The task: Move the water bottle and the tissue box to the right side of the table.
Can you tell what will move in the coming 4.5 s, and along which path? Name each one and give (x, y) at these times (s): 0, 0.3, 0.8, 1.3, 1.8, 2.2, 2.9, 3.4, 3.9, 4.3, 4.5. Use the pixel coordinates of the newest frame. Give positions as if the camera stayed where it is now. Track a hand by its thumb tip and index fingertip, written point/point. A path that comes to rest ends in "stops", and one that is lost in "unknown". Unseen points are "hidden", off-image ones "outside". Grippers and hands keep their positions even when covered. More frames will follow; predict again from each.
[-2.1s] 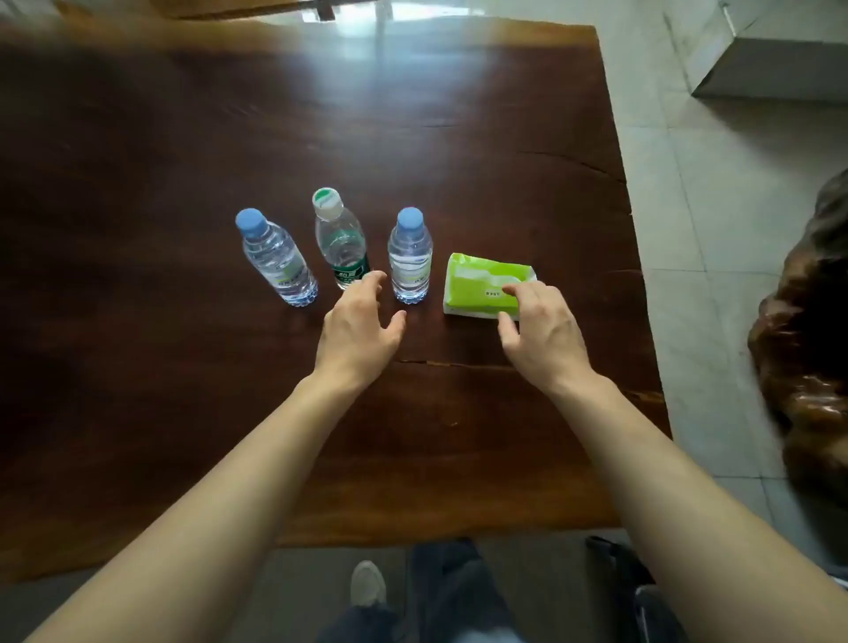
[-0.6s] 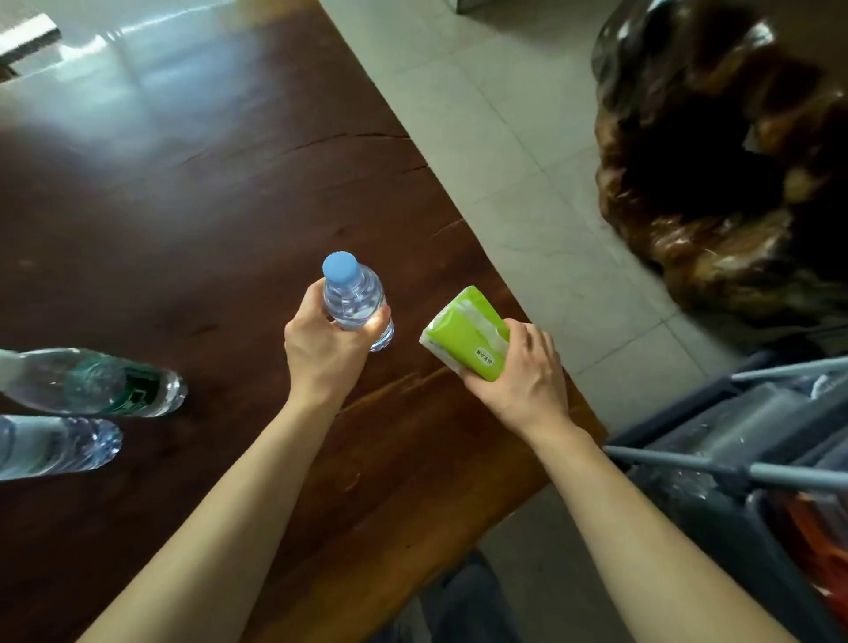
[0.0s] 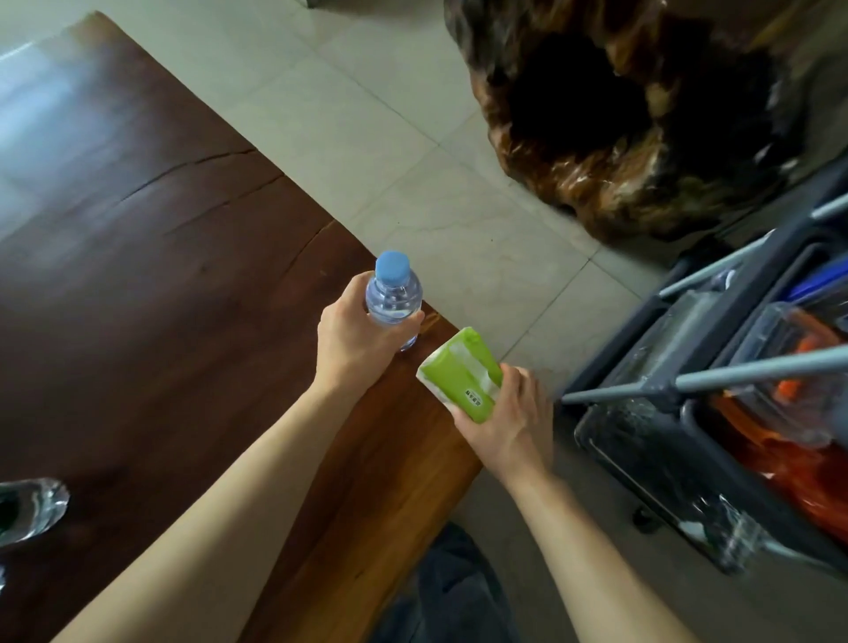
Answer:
blue-capped water bottle: outside outside outside outside outside outside (106, 290) (234, 195) (257, 202) (251, 209) (251, 209)
green-labelled water bottle with white cap: (26, 510) (26, 510) (26, 510) (26, 510) outside outside (246, 266) (320, 241) (327, 243) (321, 248) (313, 249)
left hand: (417, 312)/(388, 286) (420, 317)/(386, 282) (273, 410)/(246, 386) outside outside outside (108, 291)/(69, 277) (241, 199)/(215, 177) (267, 210)/(240, 179) (234, 240)/(195, 212) (175, 313)/(169, 304)
right hand: (453, 410)/(499, 376) (445, 415)/(496, 370) (415, 441)/(430, 383) (47, 605)/(41, 598) outside outside (183, 290)/(229, 249) (270, 248)/(324, 227) (281, 249)/(337, 231) (281, 281)/(349, 244) (279, 322)/(336, 283)

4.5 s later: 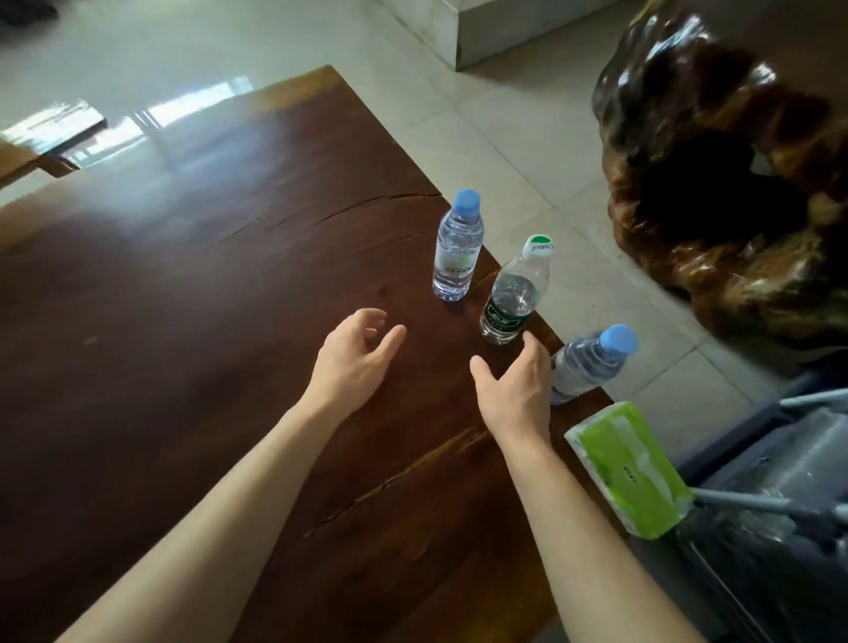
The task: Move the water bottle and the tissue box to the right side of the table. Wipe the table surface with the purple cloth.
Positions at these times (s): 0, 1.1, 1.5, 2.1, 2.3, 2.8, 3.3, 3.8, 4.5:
purple cloth: hidden outside outside hidden hidden outside outside (448, 607) outside
left hand: (401, 331)/(387, 319) outside outside outside unknown
right hand: (477, 356)/(527, 332) outside outside unknown

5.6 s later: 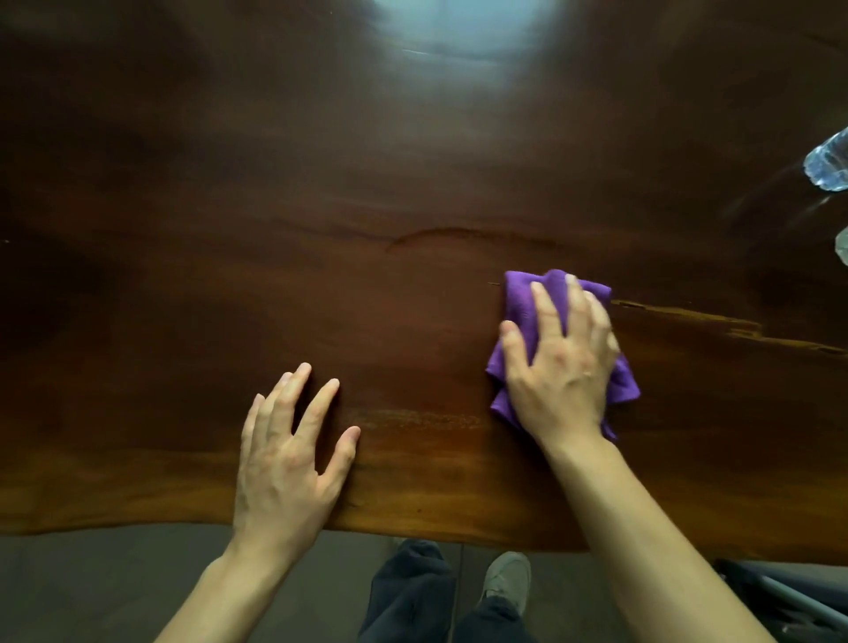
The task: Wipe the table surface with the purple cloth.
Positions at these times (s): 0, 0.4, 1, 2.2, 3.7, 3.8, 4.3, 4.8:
purple cloth: (559, 347) (409, 358) (653, 355) (546, 417) (536, 376) (571, 327) (628, 218) (369, 231)
left hand: (351, 432)/(331, 384) (345, 435)/(322, 382) (347, 425)/(320, 370) (329, 429)/(308, 371) (340, 333)/(336, 296) (360, 285)/(353, 248) (384, 199)/(366, 161) (342, 210)/(339, 174)
right hand: (514, 326)/(544, 290) (367, 370)/(371, 324) (622, 336)/(648, 308) (517, 419)/(528, 371) (533, 317)/(531, 275) (571, 266)/(573, 234) (630, 151)/(636, 141) (357, 182)/(359, 170)

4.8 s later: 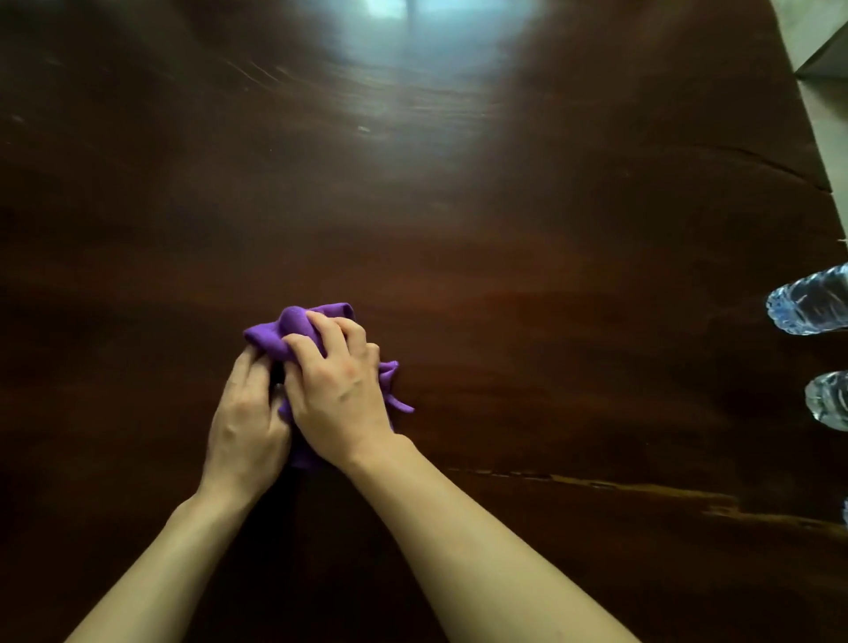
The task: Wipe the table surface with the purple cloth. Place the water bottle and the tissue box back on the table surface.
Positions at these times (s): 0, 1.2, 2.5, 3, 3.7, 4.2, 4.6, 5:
blue-capped water bottle: outside outside outside outside outside outside (638, 407) (541, 296)
green tissue pack: outside outside outside outside outside outside (706, 511) (610, 339)
purple cloth: (322, 371) (405, 353) (505, 627) (499, 625) stops
left hand: (283, 386)/(278, 343) (307, 391)/(294, 348) outside/(284, 594) outside/(614, 629) outside outside (702, 466)/(670, 410) (592, 337)/(540, 289)
right hand: (295, 365)/(298, 345) (381, 350)/(385, 328) outside/(506, 610) outside outside outside (766, 607)/(804, 497) (664, 389)/(656, 311)

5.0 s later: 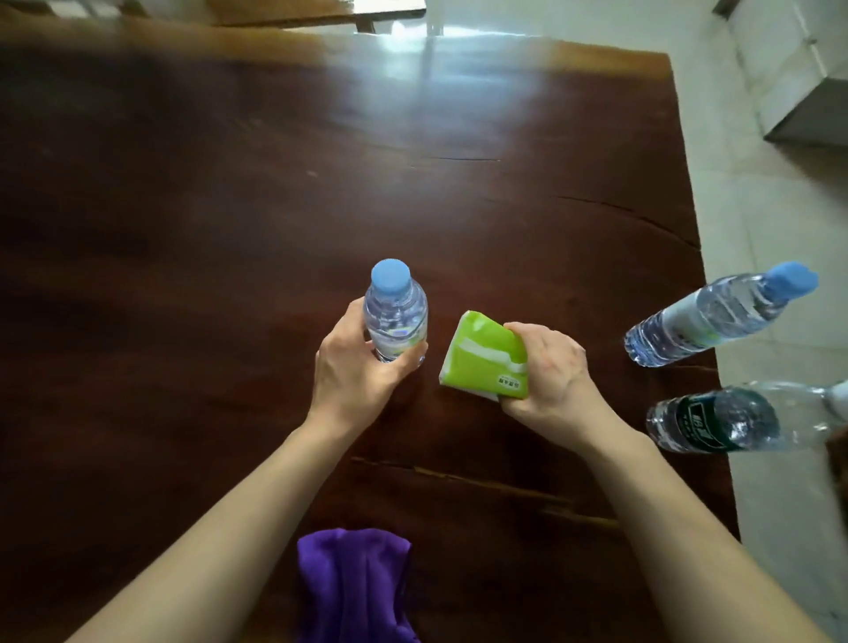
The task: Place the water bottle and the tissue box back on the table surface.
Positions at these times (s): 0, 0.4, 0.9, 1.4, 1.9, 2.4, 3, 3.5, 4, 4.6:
blue-capped water bottle: (395, 313) (402, 288) (403, 298) stops
blue-capped water bottle: (709, 318) (709, 318) (709, 318) (709, 318) (709, 318) (702, 317) (481, 439) (206, 378) (217, 274) (228, 274)
green-labelled water bottle with white cap: (745, 418) (745, 418) (745, 418) (745, 418) (745, 418) (752, 417) (605, 482) (356, 389) (317, 279) (320, 266)
green tissue pack: (488, 358) (485, 330) (501, 331) stops
left hand: (424, 347)/(391, 307) (428, 322)/(397, 282) (408, 364)/(358, 312) (531, 439)/(526, 412) (701, 368)/(675, 293) (727, 348)/(705, 293) (513, 479)/(479, 421) (233, 394)/(196, 360) (241, 284)/(209, 260) (257, 303)/(208, 256)
right hand: (501, 398)/(507, 335) (502, 361)/(494, 301) (511, 389)/(535, 306) (698, 503)/(694, 502) (728, 441)/(832, 420) (727, 425)/(794, 410) (565, 511)/(631, 469) (312, 421)/(366, 364) (279, 301)/(330, 254) (278, 294)/(345, 243)

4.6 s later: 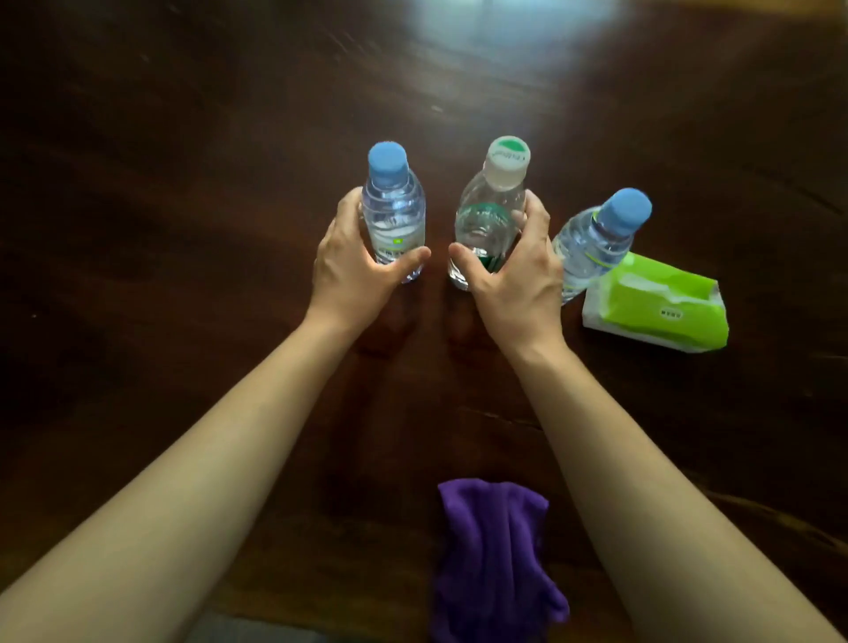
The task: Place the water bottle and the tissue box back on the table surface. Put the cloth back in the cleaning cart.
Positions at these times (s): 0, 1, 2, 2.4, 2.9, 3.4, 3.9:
green-labelled water bottle with white cap: (488, 216) (485, 245) (485, 245) (485, 245) hidden hidden hidden
purple cloth: (496, 562) (494, 570) outside outside hidden hidden hidden
left hand: (427, 251)/(373, 194) (461, 501)/(443, 512) outside outside unknown
right hand: (455, 243)/(528, 192) (542, 537)/(552, 534) outside outside unknown

